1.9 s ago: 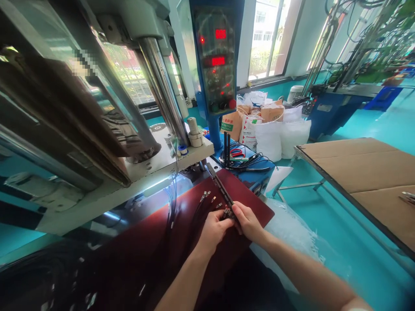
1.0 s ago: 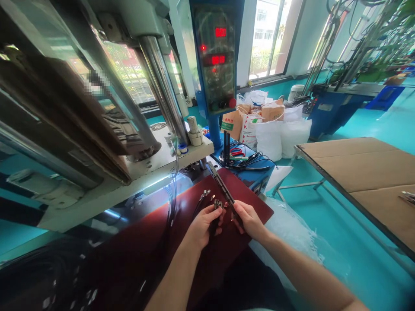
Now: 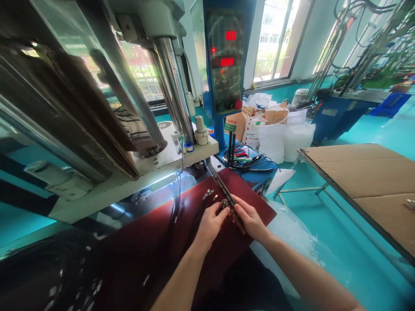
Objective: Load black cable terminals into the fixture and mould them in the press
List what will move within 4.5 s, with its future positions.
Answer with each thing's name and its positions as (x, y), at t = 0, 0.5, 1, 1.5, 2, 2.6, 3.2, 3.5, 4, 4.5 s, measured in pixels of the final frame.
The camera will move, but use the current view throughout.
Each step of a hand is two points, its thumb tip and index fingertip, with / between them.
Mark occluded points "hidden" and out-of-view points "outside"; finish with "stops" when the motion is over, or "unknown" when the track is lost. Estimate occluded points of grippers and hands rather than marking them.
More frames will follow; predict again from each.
long metal fixture bar: (226, 197) (227, 197) (226, 197) (226, 199) (226, 201) (225, 200) (217, 201) (223, 200) stops
bunch of black cables with terminals: (213, 217) (213, 219) (210, 217) (210, 217) (210, 217) (205, 214) (203, 217) stops
left hand: (230, 207)/(229, 211) (230, 205)/(229, 214) (223, 202)/(222, 203) (226, 202)/(225, 209) (225, 202)/(224, 208) (216, 197)/(211, 205) (218, 201)/(214, 207) (205, 192)/(204, 197) (210, 198)/(205, 204) (195, 189)/(197, 202)
right hand: (235, 204)/(229, 195) (235, 205)/(228, 196) (233, 206)/(227, 196) (235, 206)/(228, 197) (232, 208)/(226, 197) (234, 207)/(226, 197) (228, 212)/(222, 200) (232, 208)/(225, 199) stops

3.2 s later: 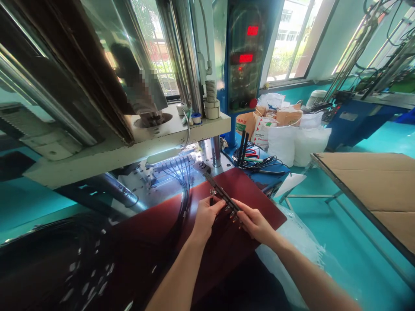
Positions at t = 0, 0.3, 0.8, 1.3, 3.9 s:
long metal fixture bar: (226, 200) (232, 200) (229, 202) (231, 201) (220, 208)
bunch of black cables with terminals: (211, 214) (210, 213) (209, 212) (209, 215) (188, 220)
bunch of black cables with terminals: (184, 206) (184, 206) (184, 206) (184, 206) (187, 188)
left hand: (229, 200)/(223, 206) (215, 190)/(213, 195) (221, 196)/(215, 202) (206, 186)/(206, 199) (187, 173)/(186, 174)
right hand: (238, 212)/(231, 200) (242, 208)/(234, 198) (240, 210)/(232, 200) (241, 209)/(233, 199) (183, 164)/(184, 168)

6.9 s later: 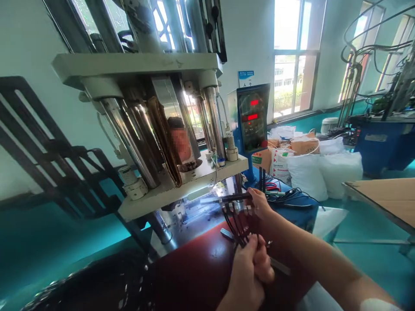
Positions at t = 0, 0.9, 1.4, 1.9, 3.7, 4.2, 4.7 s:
long metal fixture bar: (230, 199) (235, 214) stops
bunch of black cables with terminals: (224, 256) (226, 265) hidden hidden (200, 212) stops
bunch of black cables with terminals: (240, 235) (75, 239) outside (83, 278) hidden hidden hidden
left hand: (251, 229)/(259, 239) (70, 223)/(74, 228) outside outside/(184, 276) (196, 227)/(195, 230) (196, 228)/(196, 232) (203, 225)/(199, 226)
right hand: (248, 187)/(247, 192) (270, 269)/(264, 257) unknown

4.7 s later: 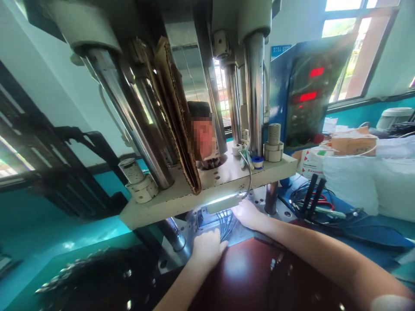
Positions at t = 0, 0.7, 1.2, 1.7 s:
left hand: (224, 239)/(218, 237) (216, 222)/(219, 211) (200, 211)/(202, 216) (226, 210)/(225, 205)
right hand: (233, 209)/(230, 209) (235, 209)/(229, 206) (240, 198)/(241, 198) (241, 210)/(233, 206)

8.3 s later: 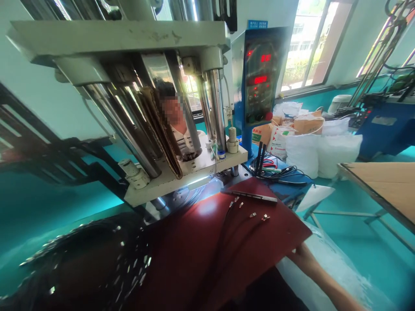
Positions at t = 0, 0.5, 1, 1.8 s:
small bunch of loose black cables: (228, 233) (228, 233) (221, 219) (233, 227)
right hand: (283, 246)/(281, 240) (294, 252)/(285, 232) (306, 285)/(287, 266) (235, 243)/(227, 231)

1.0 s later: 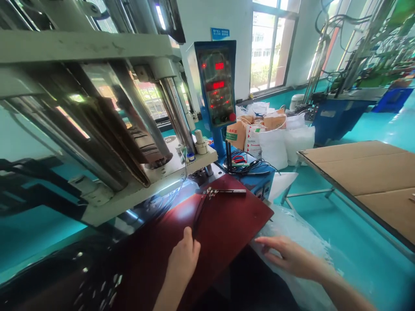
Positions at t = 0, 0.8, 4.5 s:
small bunch of loose black cables: (197, 218) (207, 222) hidden
left hand: (193, 241)/(194, 237) (203, 243)/(204, 246) unknown
right hand: (266, 254)/(253, 244) (204, 235)/(197, 226) (204, 221)/(195, 216)

